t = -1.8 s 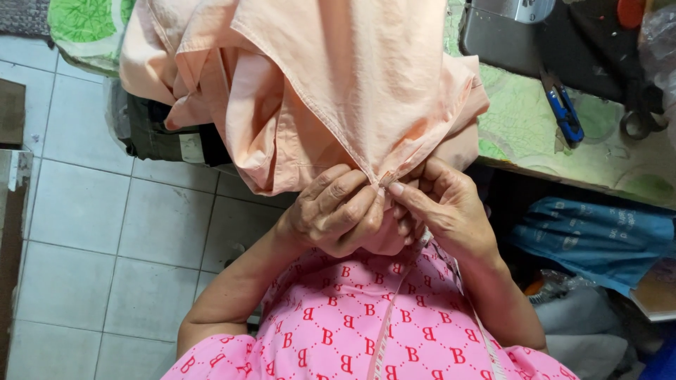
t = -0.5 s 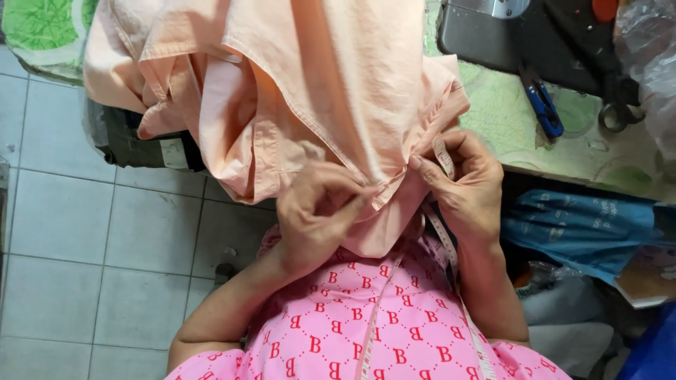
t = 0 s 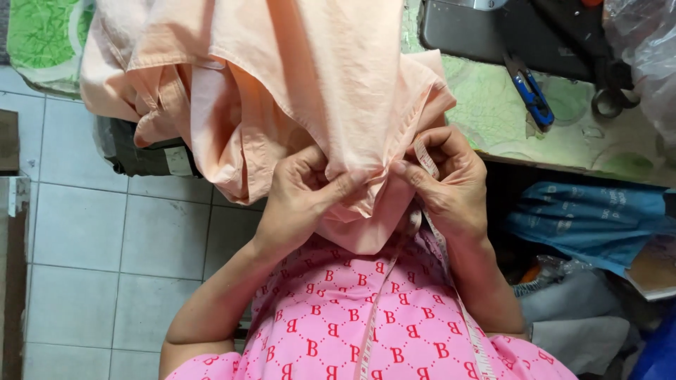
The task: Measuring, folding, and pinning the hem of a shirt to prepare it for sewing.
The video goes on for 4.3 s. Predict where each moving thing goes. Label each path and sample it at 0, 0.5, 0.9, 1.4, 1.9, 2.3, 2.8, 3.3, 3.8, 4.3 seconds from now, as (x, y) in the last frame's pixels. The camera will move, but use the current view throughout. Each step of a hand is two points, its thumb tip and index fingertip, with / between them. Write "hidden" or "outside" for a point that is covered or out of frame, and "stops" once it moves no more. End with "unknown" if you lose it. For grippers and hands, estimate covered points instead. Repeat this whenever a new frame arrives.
pale measuring tape: (405, 237) (409, 238) (410, 238) (397, 248) (393, 252) (393, 252) (393, 252) (394, 249) (407, 238) (418, 238)
left hand: (364, 177)/(353, 167) (375, 169)/(364, 151) (379, 168)/(371, 161) (367, 168)/(364, 173) (364, 171)/(363, 174) (374, 177)/(367, 178) (372, 179)/(365, 179) (370, 179)/(363, 178) (369, 180)/(363, 175) (360, 167)/(355, 153)
right hand: (393, 160)/(415, 146) (395, 181)/(417, 148) (418, 167)/(433, 148) (387, 202)/(378, 206) (376, 201)/(369, 209) (365, 200)/(357, 207) (365, 200)/(358, 208) (375, 198)/(367, 205) (407, 178)/(421, 167) (408, 187)/(407, 184)

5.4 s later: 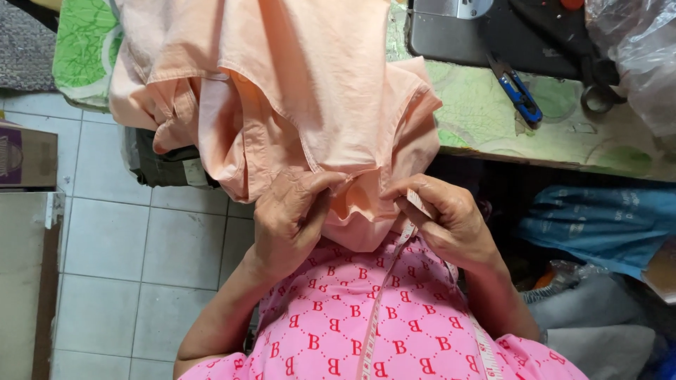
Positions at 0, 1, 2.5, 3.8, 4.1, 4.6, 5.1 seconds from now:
peach button-up shirt: (301, 103) (284, 109) (283, 106) (271, 96) (265, 97) (263, 97) (273, 95)
pale measuring tape: (405, 234) (393, 246) (397, 238) (389, 257) stops
left hand: (331, 185)/(344, 178) (338, 183)/(334, 178) (320, 172)/(319, 168) (320, 127)/(313, 115) (327, 168)/(324, 153) (318, 148)/(323, 167) (311, 118)/(307, 121)
right hand: (394, 200)/(382, 197) (366, 204)/(355, 206) (391, 177)/(396, 162) (382, 101)/(384, 85) (406, 113)/(401, 123) (374, 129)/(372, 132) (387, 97)/(382, 93)

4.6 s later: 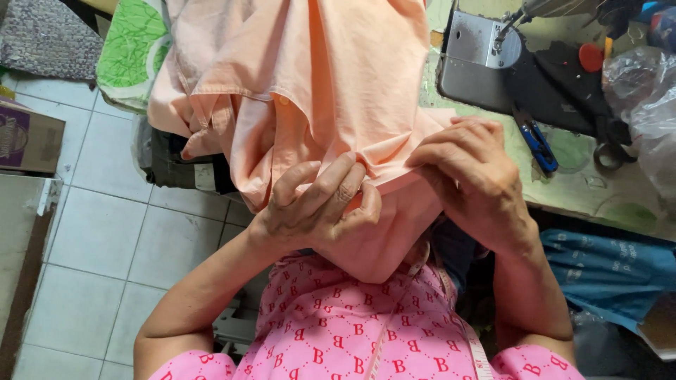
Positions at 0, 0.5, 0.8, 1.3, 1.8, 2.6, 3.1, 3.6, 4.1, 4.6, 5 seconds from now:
peach button-up shirt: (317, 118) (320, 116) (320, 116) (335, 116) (332, 113) (311, 117) (311, 119) (311, 119) (313, 119) (309, 119) (307, 120)
blue thread snips: (534, 140) (534, 140) (534, 140) (552, 142) (550, 143) (411, 188) (410, 190) (424, 178) (419, 199) (409, 198) (408, 198)
left hand: (364, 172)/(366, 191) (355, 142)/(348, 144) (358, 147)/(348, 152) (381, 150)/(373, 140) (385, 155)/(387, 147) (381, 164)/(384, 149) (386, 168)/(389, 152) (401, 169)/(402, 155) (380, 170)/(376, 155) stops
right hand: (417, 160)/(413, 163) (426, 130)/(421, 126) (420, 132)/(418, 128) (526, 134)/(535, 116) (563, 141)/(556, 129) (390, 178)/(390, 168) (387, 180)/(389, 173) (425, 177)/(433, 177) (399, 195)/(402, 184) (393, 193)/(395, 180) (391, 191)/(392, 180)

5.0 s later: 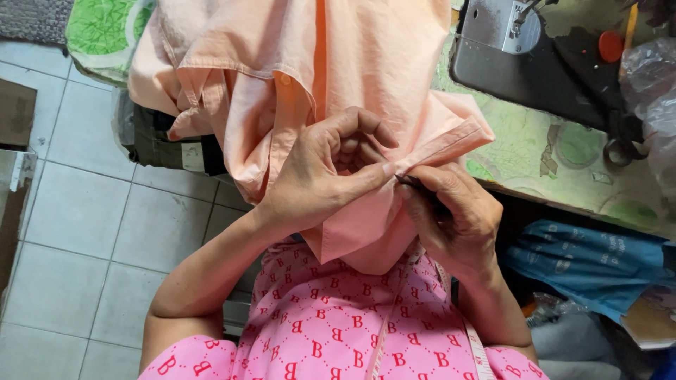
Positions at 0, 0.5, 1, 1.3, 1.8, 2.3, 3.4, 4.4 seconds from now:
peach button-up shirt: (319, 106) (319, 106) (317, 108) (318, 107) (320, 106) (320, 108) (314, 114) (313, 122)
blue thread snips: (428, 196) (429, 199) (423, 200) (426, 199) (452, 197) (552, 147) (490, 175) (451, 179)
left hand: (397, 167)/(391, 151) (395, 167)/(389, 148) (398, 166)/(391, 147) (402, 169)/(395, 148) (410, 168)/(404, 149) (395, 174)/(395, 157) (392, 206)/(401, 187) (351, 186)/(360, 187)
right hand: (407, 187)/(409, 175) (407, 190)/(412, 179) (409, 186)/(408, 176) (411, 189)/(413, 182) (407, 192)/(428, 175) (517, 127)/(534, 146) (458, 153)/(466, 161) (426, 166)/(419, 165)

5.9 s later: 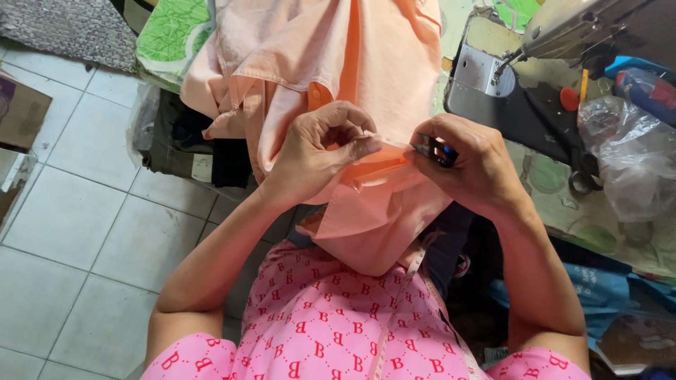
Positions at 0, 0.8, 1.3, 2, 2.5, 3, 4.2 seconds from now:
blue thread snips: (437, 152) (421, 148) (452, 143) (421, 156) (413, 160) (442, 154) (437, 164)
left hand: (381, 142)/(370, 136) (381, 138)/(389, 138) (375, 137)/(378, 135) (379, 158)/(384, 152) (375, 166)/(383, 165) (366, 177)/(379, 174) (363, 173)/(367, 169)
right hand: (410, 148)/(418, 149) (387, 145)/(391, 134) (415, 151)/(420, 150) (388, 171)/(389, 157) (387, 182)/(394, 168) (404, 168)/(412, 164) (408, 164)/(407, 160)

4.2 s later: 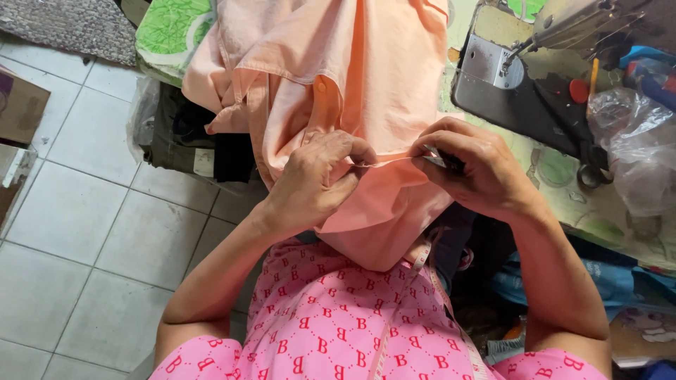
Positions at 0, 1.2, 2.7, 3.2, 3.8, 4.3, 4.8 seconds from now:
blue thread snips: (445, 159) (444, 153) (449, 144) (441, 172) (442, 173) (441, 179) (449, 157)
left hand: (369, 169)/(373, 164) (367, 156)/(368, 150) (365, 171)/(370, 167) (366, 172)/(370, 170) (373, 176)/(369, 176) (369, 166)/(374, 162) (373, 160)/(372, 147)
right hand: (415, 159)/(414, 156) (407, 150)/(405, 144) (402, 171)/(409, 153) (394, 171)/(394, 162) (404, 169)/(404, 171) (408, 175)/(405, 172) (410, 159)/(417, 161)

